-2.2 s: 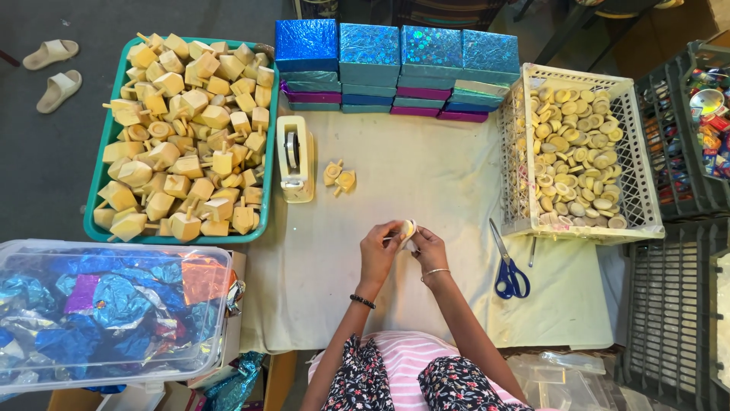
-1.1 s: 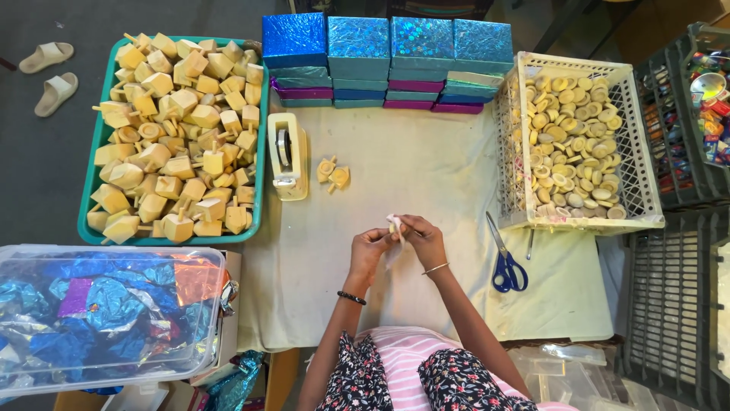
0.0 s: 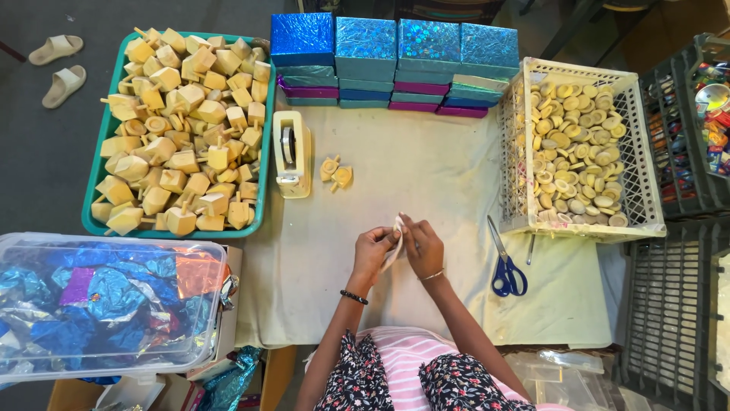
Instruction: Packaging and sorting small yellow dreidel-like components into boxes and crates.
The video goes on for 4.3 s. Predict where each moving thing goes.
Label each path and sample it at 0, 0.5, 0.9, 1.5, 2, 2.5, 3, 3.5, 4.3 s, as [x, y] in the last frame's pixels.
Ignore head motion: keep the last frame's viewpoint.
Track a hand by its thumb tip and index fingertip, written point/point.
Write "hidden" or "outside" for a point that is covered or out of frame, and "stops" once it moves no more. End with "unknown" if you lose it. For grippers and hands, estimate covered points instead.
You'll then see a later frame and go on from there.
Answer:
small pale pink cloth: [396, 240] [401, 267] [403, 271] [393, 216] [384, 235] [388, 242] [386, 227] [384, 255] [398, 253]
small round wooden disc: [397, 231] [350, 208] [341, 207] [328, 206] stops
small round wooden disc: [342, 175] [342, 175] [338, 173] [386, 203] [384, 214] [384, 222] [382, 225] [391, 218] hidden
left hand: [398, 231]/[400, 233] [351, 215]/[349, 212] [341, 194]/[336, 180] [384, 212]/[386, 205] [382, 222]/[388, 212] [381, 226]/[388, 218] [380, 228]/[385, 223] [388, 229]/[385, 218] [330, 187]/[336, 162]
right hand: [405, 227]/[403, 213] [414, 245]/[410, 262] [412, 249]/[411, 266] [407, 216]/[403, 211] [392, 217]/[391, 205] [392, 224]/[392, 212] [391, 228]/[386, 216] [390, 234]/[384, 228] [410, 234]/[402, 232]

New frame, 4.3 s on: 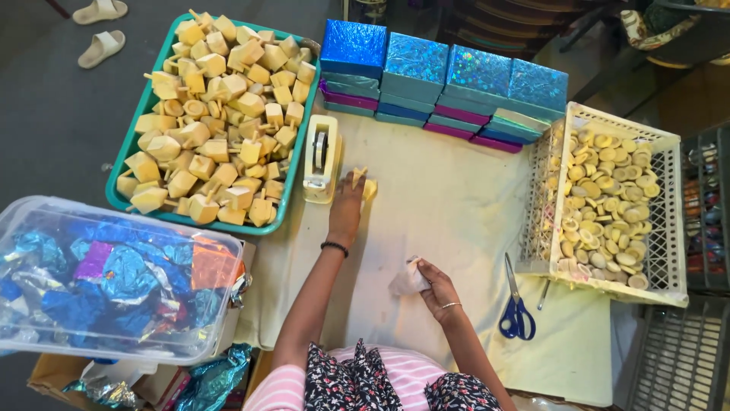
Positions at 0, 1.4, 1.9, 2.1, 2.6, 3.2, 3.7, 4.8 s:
small pale pink cloth: [408, 279] [421, 255] [420, 261] [413, 266] [409, 265] [418, 266] [419, 266] [405, 248]
small round wooden disc: hidden [417, 256] [420, 254] [414, 254] [414, 245] hidden hidden [343, 228]
yellow wooden dreidel: [370, 188] [370, 188] [370, 188] [370, 188] [370, 188] [370, 188] [363, 185] [400, 253]
left hand: [351, 200]/[360, 177] [412, 251]/[413, 251] [414, 257]/[414, 251] [407, 256]/[410, 243] [406, 249]/[404, 240] [345, 232]/[339, 225] [354, 199]/[365, 187] [400, 266]/[402, 234]
right hand: [423, 262]/[415, 258] [419, 257]/[421, 247] [429, 249]/[424, 241] [425, 252]/[422, 244] [419, 252]/[417, 244] [421, 265]/[418, 259] [423, 262]/[421, 257] [408, 262]/[403, 250]

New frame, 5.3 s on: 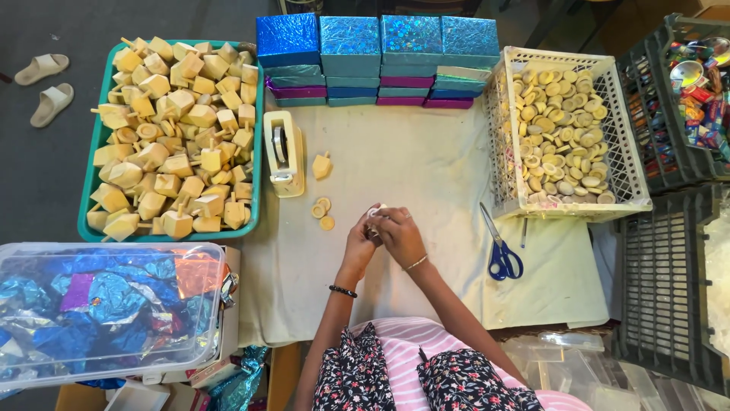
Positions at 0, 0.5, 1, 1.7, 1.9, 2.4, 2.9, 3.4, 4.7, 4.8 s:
small pale pink cloth: [374, 215] [402, 194] [398, 209] [372, 228] [379, 228] [394, 212] [386, 206] [390, 223] [394, 220] [412, 213]
yellow wooden dreidel: [374, 224] [369, 219] [374, 227] [384, 225] [388, 225] [396, 223] [391, 225] [384, 225] [393, 225] [398, 222]
left hand: [382, 234]/[379, 206] [379, 231]/[365, 207] [379, 240]/[369, 219] [387, 237]/[364, 204] [390, 239]/[350, 197] [394, 229]/[377, 214] [384, 233]/[388, 228] [377, 234]/[383, 223] [390, 238]/[394, 238] [392, 236]/[395, 235]
right hand: [377, 226]/[371, 219] [420, 192]/[417, 192] [420, 195]/[424, 201] [371, 223]/[369, 213] [373, 215]/[374, 215] [395, 193]/[391, 209] [400, 188]/[393, 204] [387, 202]/[380, 215] [398, 201]/[390, 208] [408, 200]/[398, 207]

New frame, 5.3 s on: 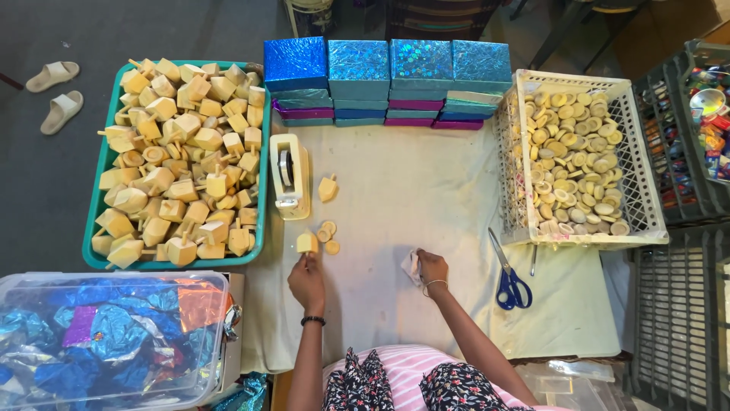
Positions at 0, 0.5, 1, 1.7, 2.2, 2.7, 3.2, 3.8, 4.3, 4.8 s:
small pale pink cloth: [412, 267] [413, 266] [412, 271] [431, 254] [387, 257] [399, 263] [412, 246] [390, 244] [397, 246] [386, 267]
yellow wooden dreidel: [327, 190] [327, 190] [329, 188] [373, 226] [386, 245] [395, 252] [391, 254] [385, 253] [389, 257] [374, 255]
left hand: [313, 255]/[312, 253] [320, 239]/[320, 251] [335, 194]/[322, 183] [366, 214]/[361, 215] [378, 238]/[380, 241] [386, 247]/[390, 249] [377, 247]/[381, 247] [376, 244]/[379, 249] [382, 247]/[383, 249] [367, 251]/[374, 250]
right hand: [420, 249]/[418, 262] [419, 248]/[414, 257] [419, 250]/[414, 261] [436, 236]/[422, 237] [390, 233]/[387, 230] [405, 234]/[398, 233] [429, 219]/[425, 216] [383, 264]/[385, 241] [390, 237]/[385, 239] [384, 258]/[382, 244]

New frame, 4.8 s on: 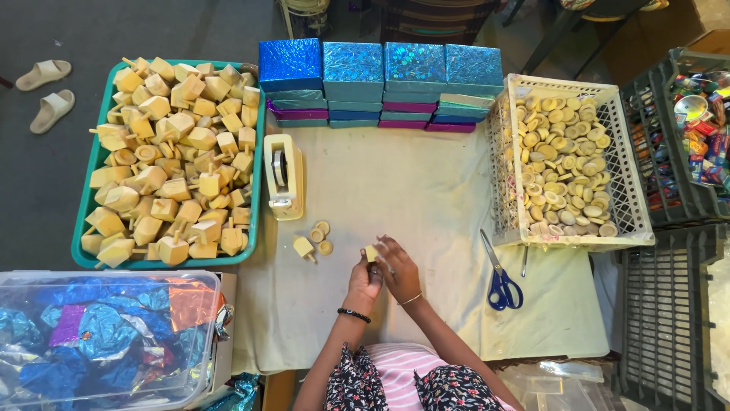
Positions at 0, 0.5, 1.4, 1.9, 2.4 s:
small pale pink cloth: [383, 261] [399, 272] [420, 286] [428, 282] [423, 280]
yellow wooden dreidel: [371, 252] [347, 239] [300, 212] [307, 213] [307, 213]
left hand: [364, 248]/[371, 247] [373, 250]/[377, 250] [312, 221]/[309, 219] outside unknown
right hand: [381, 253]/[379, 239] [373, 239]/[370, 236] [433, 261]/[420, 268] [437, 256]/[427, 264] [435, 252]/[424, 261]

